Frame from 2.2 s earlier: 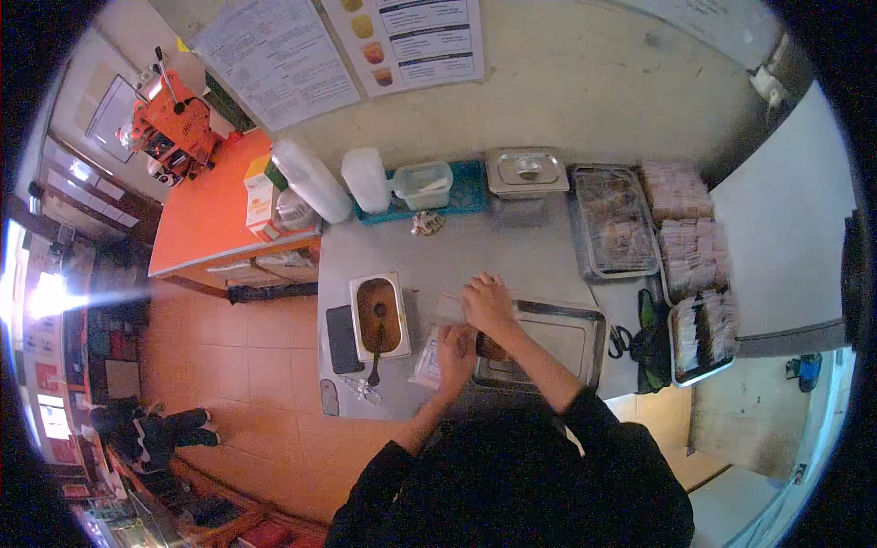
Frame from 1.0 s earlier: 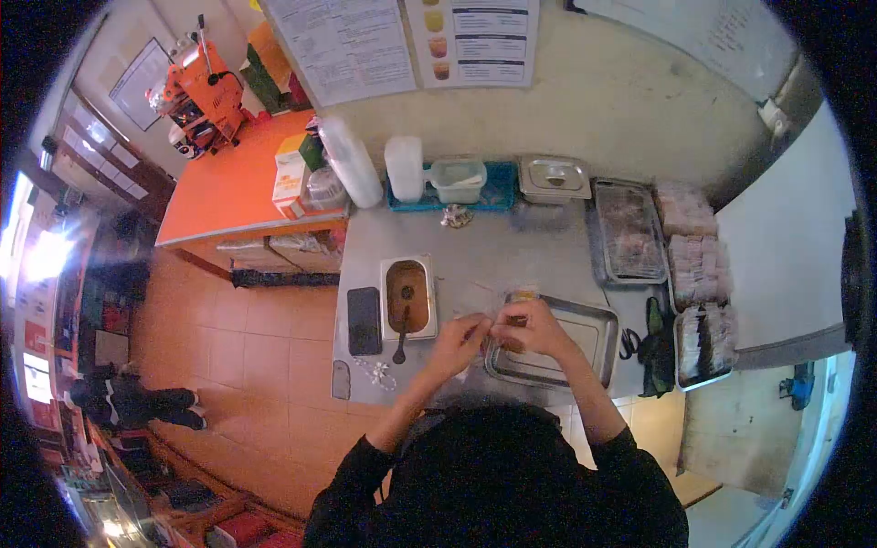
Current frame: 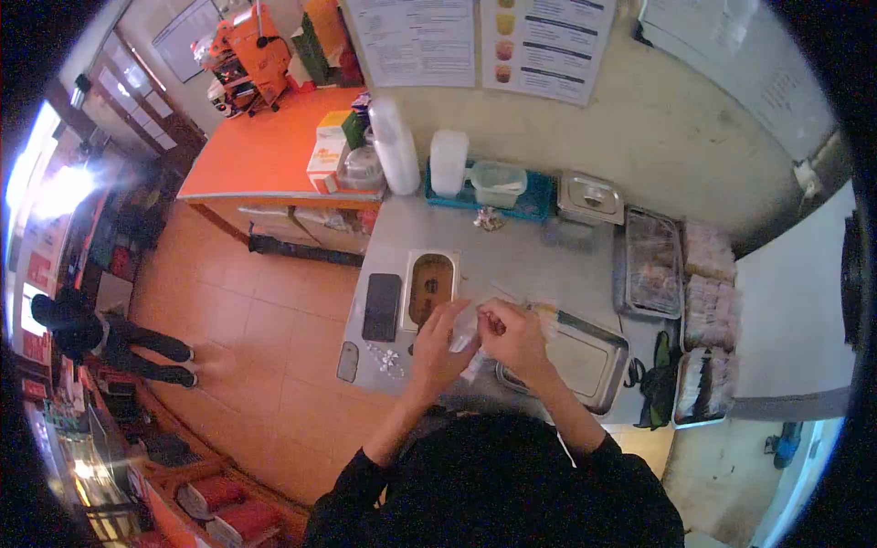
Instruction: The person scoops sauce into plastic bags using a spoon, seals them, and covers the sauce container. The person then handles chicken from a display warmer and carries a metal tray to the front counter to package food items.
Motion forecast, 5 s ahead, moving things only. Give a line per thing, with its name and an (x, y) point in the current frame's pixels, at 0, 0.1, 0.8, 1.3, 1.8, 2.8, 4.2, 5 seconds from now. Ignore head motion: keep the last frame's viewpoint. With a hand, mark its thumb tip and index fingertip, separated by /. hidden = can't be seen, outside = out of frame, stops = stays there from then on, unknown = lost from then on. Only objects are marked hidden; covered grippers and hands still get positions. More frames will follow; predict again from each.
black long-handled spoon: (429, 299) (429, 299) (426, 297) (456, 293) (462, 285) (468, 257) (463, 234) (466, 230)
small clear plastic bag: (466, 326) (451, 326) (357, 351) (361, 353) (355, 353) (380, 300) (394, 280) (417, 272)
left hand: (479, 339)/(465, 298) (461, 339)/(445, 307) (375, 347)/(347, 330) (377, 350)/(367, 346) (372, 351)/(364, 352) (395, 296)/(375, 285) (410, 284)/(384, 260) (436, 279)/(408, 250)
right hand: (482, 316)/(483, 311) (474, 316)/(473, 303) (432, 306)/(430, 300) (481, 269)/(470, 280) (494, 262)/(483, 273) (508, 233)/(495, 242) (521, 207)/(502, 216) (521, 200)/(502, 211)

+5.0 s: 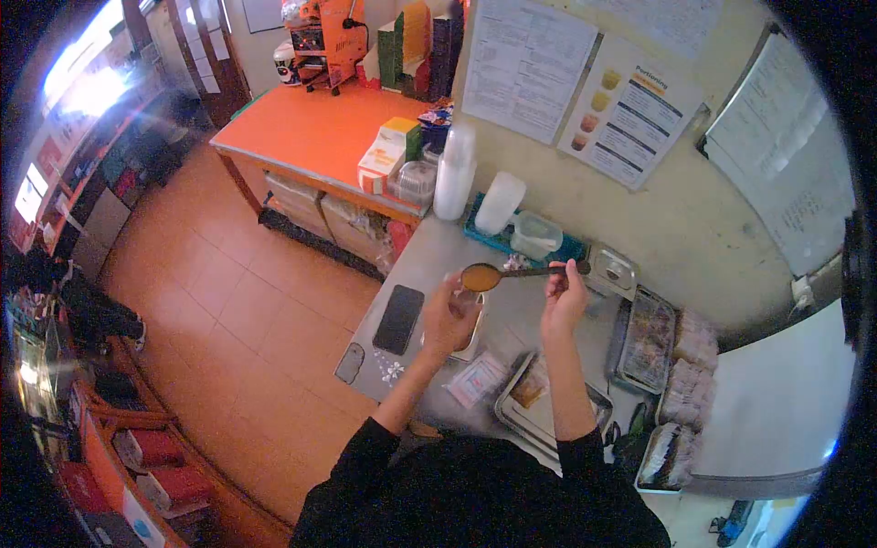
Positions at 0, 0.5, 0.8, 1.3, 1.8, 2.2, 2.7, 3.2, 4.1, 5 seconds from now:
black long-handled spoon: (522, 273) (527, 272) (530, 269) (534, 266) (535, 265) (527, 271) (494, 304) (529, 276) hidden (470, 344)
small clear plastic bag: (463, 297) (465, 297) (467, 295) (467, 294) (466, 294) (464, 294) (461, 294) (443, 297) (506, 347) (533, 409)
left hand: (478, 308)/(461, 275) (479, 303)/(461, 268) (478, 298)/(463, 266) (480, 300)/(464, 268) (478, 298)/(462, 268) (476, 300)/(460, 270) (471, 296)/(458, 268) (454, 305)/(441, 279) (501, 344)/(490, 333) (522, 409)/(522, 406)
right hand: (576, 260)/(557, 265) (579, 257)/(561, 262) (584, 254)/(563, 262) (588, 250)/(567, 258) (586, 250)/(565, 258) (569, 258)/(549, 265) (503, 303)/(501, 306) (581, 270)/(558, 270) (521, 345)/(528, 337) (539, 422)/(548, 421)

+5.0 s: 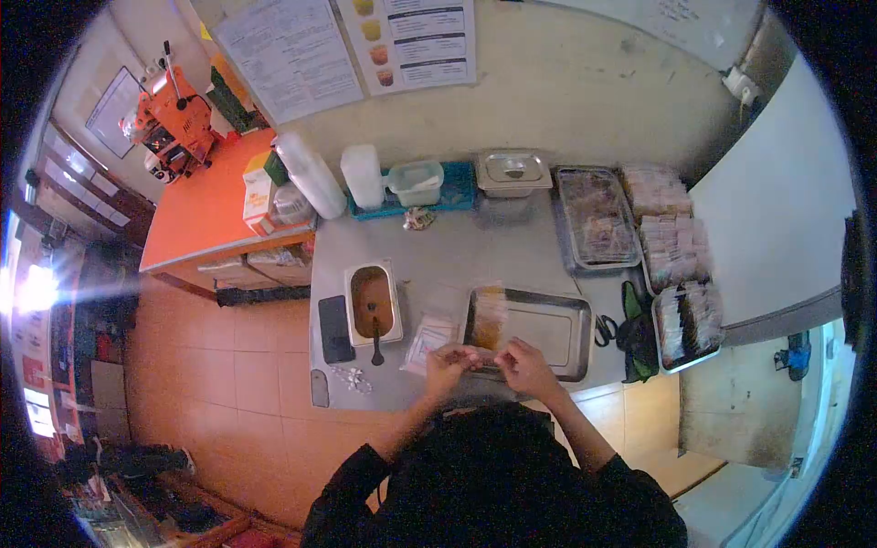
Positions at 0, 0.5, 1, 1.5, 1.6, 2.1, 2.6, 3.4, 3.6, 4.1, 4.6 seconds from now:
black long-handled spoon: (375, 336) (375, 336) (375, 336) (375, 336) (375, 336) (375, 336) (375, 336) (375, 336) (375, 336) (367, 319) (387, 302)
small clear plastic bag: hidden (448, 302) (430, 308) (449, 296) (447, 295) (447, 319) (445, 322) (374, 334) (350, 346) (303, 363) (305, 361)
left hand: (474, 358)/(473, 354) (461, 328)/(459, 318) (435, 323)/(426, 310) (452, 290)/(450, 285) (451, 287)/(450, 285) (446, 308)/(453, 322) (440, 328)/(432, 325) (396, 346)/(363, 312) (362, 349)/(339, 332) (315, 360)/(291, 353) (319, 357)/(315, 362)
right hand: (497, 364)/(506, 358) (470, 299)/(472, 288) (445, 293)/(447, 286) (462, 307)/(466, 303) (462, 302)/(467, 299) (457, 314)/(463, 313) (453, 312)/(460, 306) (389, 322)/(390, 316) (373, 332)/(365, 313) (375, 325)/(365, 314) (395, 285)/(394, 295)

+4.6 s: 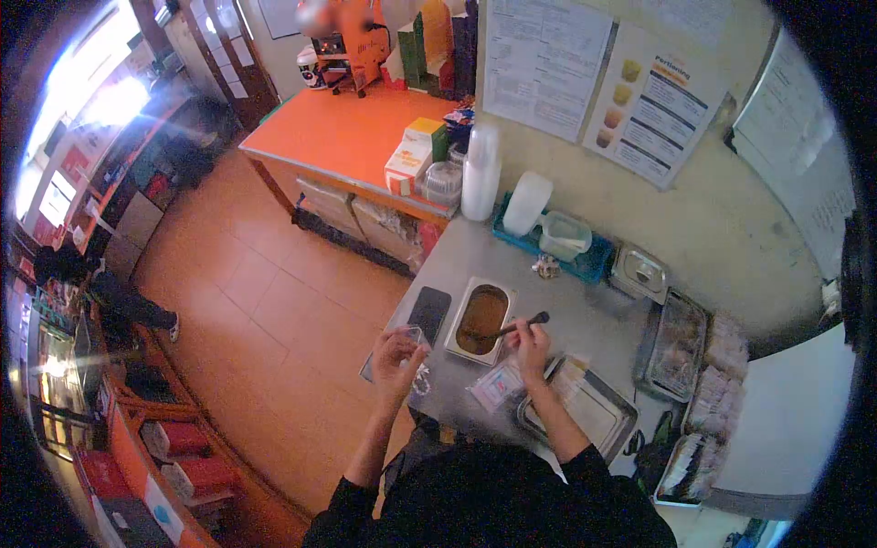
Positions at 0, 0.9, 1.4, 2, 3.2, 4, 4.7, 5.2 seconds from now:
black long-handled spoon: (504, 330) (527, 305) (529, 302) (529, 298) (548, 276) (558, 273) (560, 269) (562, 264)
small clear plastic bag: (408, 344) (427, 322) (439, 315) (439, 312) (490, 300) stops
left hand: (426, 348)/(418, 349) (438, 331)/(422, 310) (453, 319)/(438, 298) (456, 315)/(440, 293) (508, 311)/(486, 274) stops
right hand: (520, 321)/(511, 327) (558, 293)/(546, 300) (561, 291)/(549, 297) (562, 287)/(551, 292) (592, 264)/(578, 270) (600, 257)/(584, 265) (605, 250)/(587, 261) (602, 246)/(584, 258)

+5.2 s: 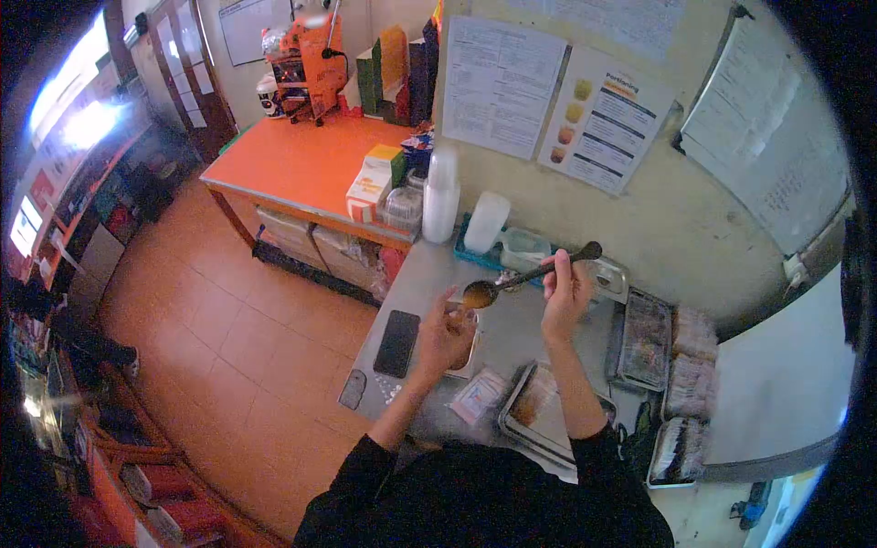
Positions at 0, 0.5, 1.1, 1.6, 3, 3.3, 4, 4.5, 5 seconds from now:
black long-handled spoon: (529, 274) (505, 304) (520, 299) (467, 340) (461, 344) stops
small clear plastic bag: (459, 318) (458, 318) (454, 321) (428, 336) (527, 421) (526, 408) stops
green and black cloth: (639, 438) (639, 438) (639, 438) (639, 438) (639, 438) (644, 441) (672, 434) (568, 323) (501, 319)
left hand: (476, 322)/(455, 287) (478, 323)/(454, 290) (471, 326)/(448, 291) (444, 340)/(431, 323) (536, 417)/(539, 416) (520, 417)/(521, 413) (499, 401)/(506, 394) (473, 384)/(467, 360) (480, 368)/(432, 326)
right hand: (566, 253)/(549, 266) (510, 300)/(509, 301) (541, 294)/(531, 297) (478, 347)/(477, 335) (555, 435)/(561, 431) (623, 456)/(629, 451) (704, 422)/(713, 413) (584, 295)/(581, 285) (461, 285)/(452, 291)

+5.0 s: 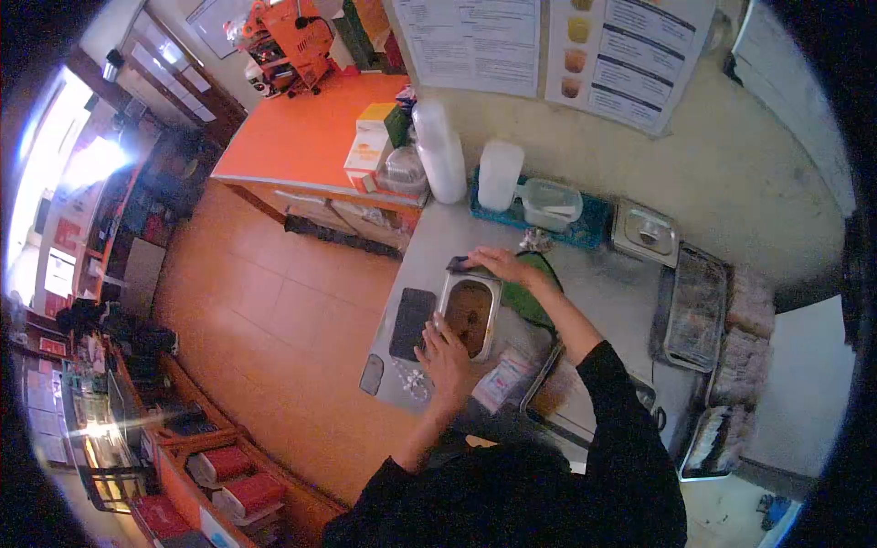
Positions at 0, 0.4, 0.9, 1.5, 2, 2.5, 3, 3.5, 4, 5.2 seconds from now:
black long-handled spoon: (466, 333) (466, 333) (466, 333) (466, 333) (466, 333) (466, 333) (466, 333) (466, 303) (424, 249) (447, 286)
green and black cloth: (525, 290) (527, 294) (534, 299) (539, 299) (539, 302) (535, 308) (532, 318) (532, 324) (534, 318) (528, 313)
steel sauce pan: (467, 314) (468, 315) (469, 312) (470, 295) (469, 298) (468, 296) (467, 296) (469, 299) (468, 291) (469, 289)
left hand: (493, 359)/(435, 315) (487, 358)/(434, 316) (491, 354)/(436, 315) (492, 339)/(439, 302) (491, 342)/(439, 299) (480, 343)/(436, 296) (463, 338)/(434, 298) (441, 313)/(455, 266) (468, 262)/(479, 242) (439, 311)/(461, 246)
right hand: (473, 258)/(466, 263) (497, 264)/(492, 276) (534, 293)/(522, 297) (507, 306)/(496, 289) (513, 322)/(493, 308) (509, 311)/(494, 294) (501, 349)/(493, 330) (488, 354)/(494, 338) (501, 340)/(504, 328) (518, 306)/(515, 287)

